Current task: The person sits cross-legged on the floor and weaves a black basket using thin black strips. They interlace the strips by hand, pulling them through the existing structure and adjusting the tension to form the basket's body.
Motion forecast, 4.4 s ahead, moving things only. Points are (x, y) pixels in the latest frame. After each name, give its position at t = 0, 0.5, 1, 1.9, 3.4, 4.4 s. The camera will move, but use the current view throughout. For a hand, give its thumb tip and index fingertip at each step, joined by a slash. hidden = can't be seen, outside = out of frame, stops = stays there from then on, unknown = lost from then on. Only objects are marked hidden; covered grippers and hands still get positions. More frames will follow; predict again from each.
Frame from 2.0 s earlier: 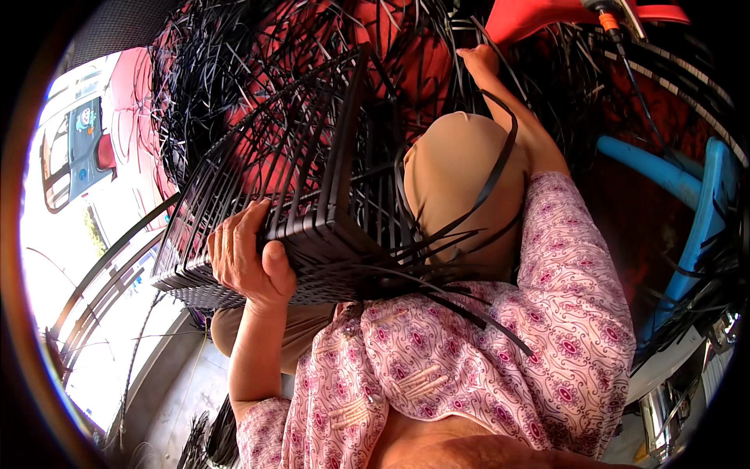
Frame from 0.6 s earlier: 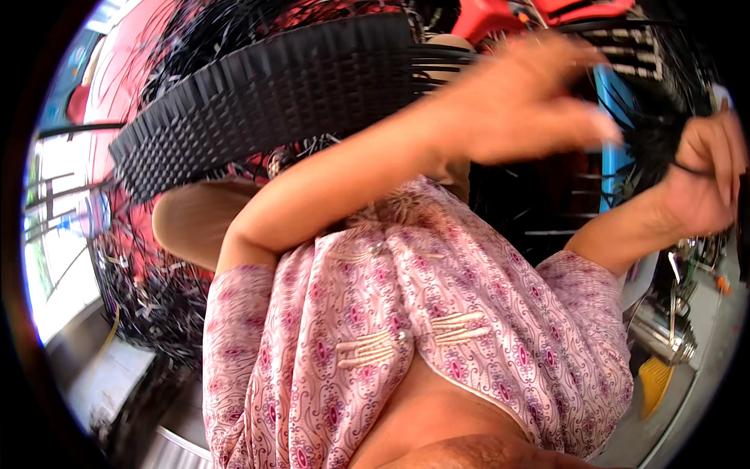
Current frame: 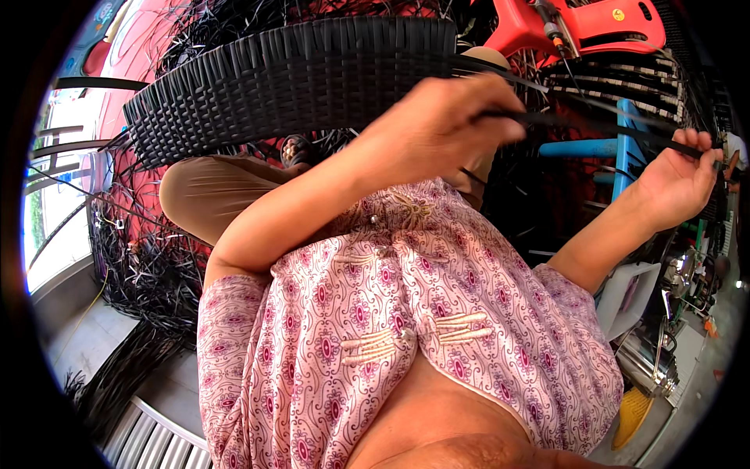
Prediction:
black woven basket: (293, 82) (293, 82) (293, 82) (293, 82) (312, 90) (310, 83)
thin black weaving strip: (598, 127) (602, 141) (580, 128) (496, 93) (402, 29) (400, 37)
left hand: (508, 133)/(510, 123) (256, 134)/(272, 108) (409, 149)/(405, 147) (446, 91)/(440, 96) (364, 18)/(359, 20) (381, 33)/(380, 32)
right hand: (707, 150)/(708, 140) (604, 133)/(609, 128) (583, 109)/(588, 103) (545, 74)/(546, 71) (439, 22)/(437, 29) (414, 29)/(417, 33)

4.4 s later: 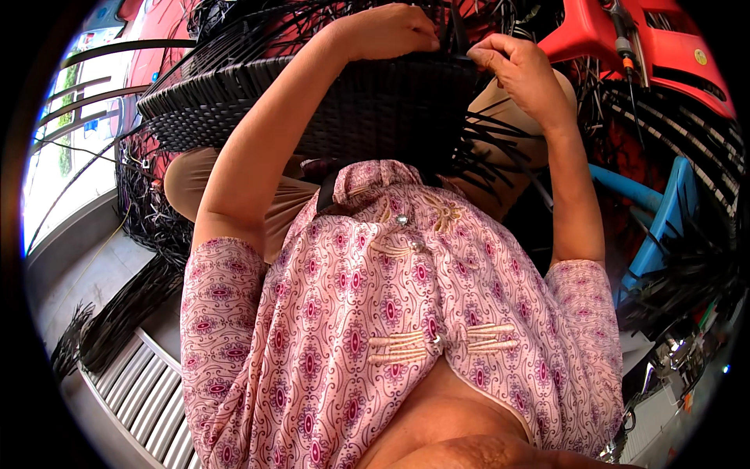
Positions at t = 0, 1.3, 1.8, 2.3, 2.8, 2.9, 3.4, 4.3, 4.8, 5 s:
black woven basket: (340, 94) (327, 86) stops
thin black weaving strip: (455, 54) (452, 54) (448, 60) (427, 51) (420, 56) (420, 55) (413, 59) (393, 57) (393, 55) (385, 51)
left hand: (431, 44)/(432, 39) (411, 42)/(415, 39) (383, 43)/(382, 43) (360, 36)/(369, 32) (342, 45)/(343, 42) (339, 44)/(345, 41) (321, 45)/(317, 43) (282, 44)/(286, 41) (284, 47)/(290, 43) (276, 44)/(283, 40)
right hand: (474, 52)/(477, 54) (491, 61)/(489, 61) (498, 66)/(496, 69) (483, 58)/(481, 61) (495, 60)/(494, 66) (490, 59)/(489, 64) (506, 65)/(505, 72) (506, 71)/(504, 74) (513, 61)/(510, 64) (502, 58)/(501, 62)

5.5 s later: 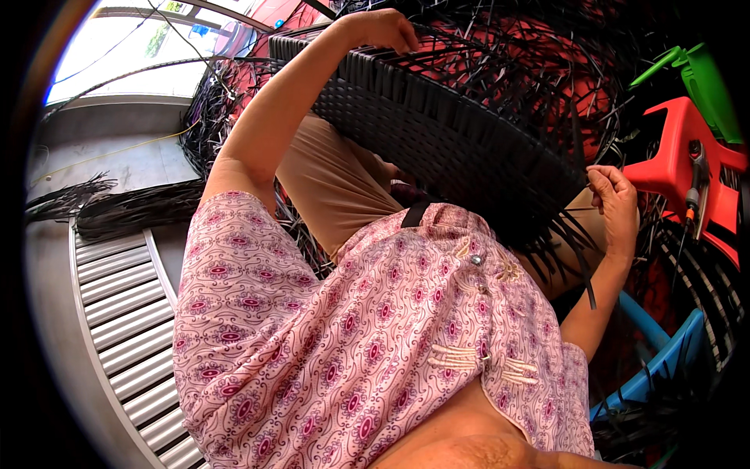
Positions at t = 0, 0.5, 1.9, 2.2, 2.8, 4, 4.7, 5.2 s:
black woven basket: (445, 111) (445, 111) (445, 111) (445, 111) (445, 111) (426, 115) (428, 112) (428, 106)
thin black weaving strip: (504, 113) (492, 109) (481, 112) (479, 115) (481, 109) (374, 67) (388, 68) (386, 68)
left hand: (405, 54)/(411, 52) (392, 55)/(384, 54) (369, 52)/(360, 54) (372, 52)/(365, 53) (370, 55)/(371, 54) (364, 82)/(359, 80) (385, 85)/(371, 79) (386, 80)/(377, 78)
right hand: (593, 171)/(590, 174) (592, 169)/(588, 175) (597, 182)/(595, 186) (601, 188)/(599, 192) (598, 173)/(596, 176) (380, 78)/(376, 51) (398, 86)/(383, 51) (393, 87)/(388, 55)

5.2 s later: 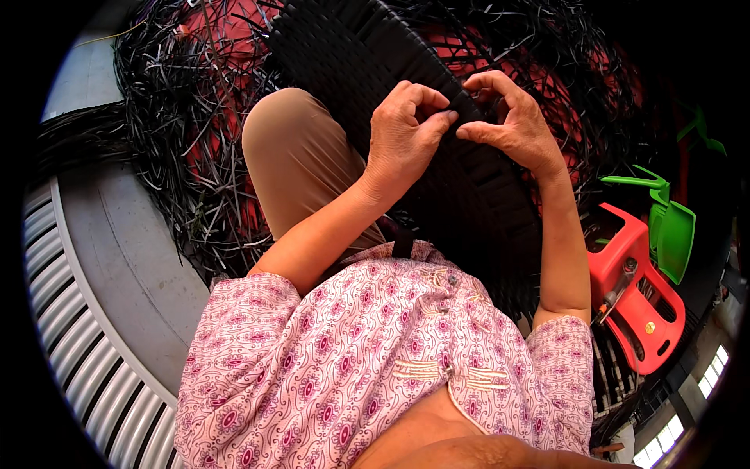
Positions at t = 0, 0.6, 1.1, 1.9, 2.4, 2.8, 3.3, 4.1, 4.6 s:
black woven basket: (445, 135) (445, 140) (447, 134) (462, 150) stops
thin black weaving strip: (462, 106) (463, 110) (486, 75) (501, 163) (498, 164) stops
left hand: (451, 116)/(442, 106) (450, 117)/(443, 108) (429, 59)/(423, 53) (446, 15)/(430, 13) (424, 23)/(423, 20) (423, 41)/(418, 35) (415, 40)/(397, 30) (403, 20)/(401, 17) (397, 11)/(382, 6)
right hand: (462, 137)/(470, 90) (462, 132)/(476, 93) (528, 81)/(528, 70) (577, 289)/(568, 281) (569, 296)/(564, 296) (568, 298)/(563, 299) (566, 296)/(561, 295) stops

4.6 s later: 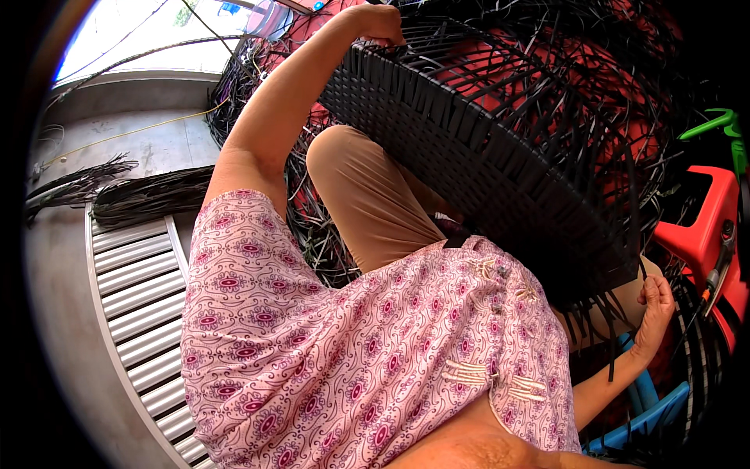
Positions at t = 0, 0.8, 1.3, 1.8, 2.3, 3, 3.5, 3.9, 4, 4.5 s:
thin black weaving strip: (523, 143) (516, 136) (514, 133) (507, 133) (509, 130) (501, 127) stops
left hand: (399, 43)/(387, 44) (383, 33)/(376, 34) (388, 44)/(370, 40) (362, 37)/(356, 32) (368, 35)/(360, 28) (349, 28)/(348, 22) (347, 19)/(349, 16) stops
right hand: (651, 279)/(647, 278) (646, 268)/(642, 265) stops

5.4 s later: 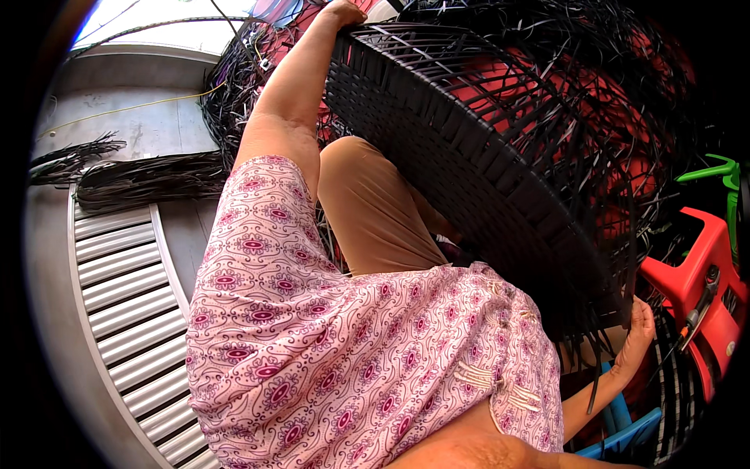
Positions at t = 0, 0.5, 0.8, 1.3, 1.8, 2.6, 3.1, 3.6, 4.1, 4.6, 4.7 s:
thin black weaving strip: (510, 147) (487, 120) (483, 118) (477, 111) (473, 108) (485, 120) (492, 122) (481, 110) (464, 100) (512, 125) (522, 144)
left hand: (347, 22)/(353, 20) outside/(306, 14) (348, 28)/(345, 33) (338, 21)/(349, 33) (344, 25)/(349, 31) outside (333, 29)/(331, 27) (313, 27)/(322, 24) (283, 18)/(285, 11) (335, 15)/(340, 11) (333, 10)/(340, 6)
right hand: (639, 300)/(632, 299) (638, 315)/(634, 317) (638, 319)/(634, 321) (640, 315)/(638, 315) (639, 318)/(637, 315) (637, 313)/(635, 307) (635, 314)/(634, 309) (637, 322)/(639, 319) (656, 349)/(661, 347) (640, 345)/(647, 337) (640, 345)/(647, 339)

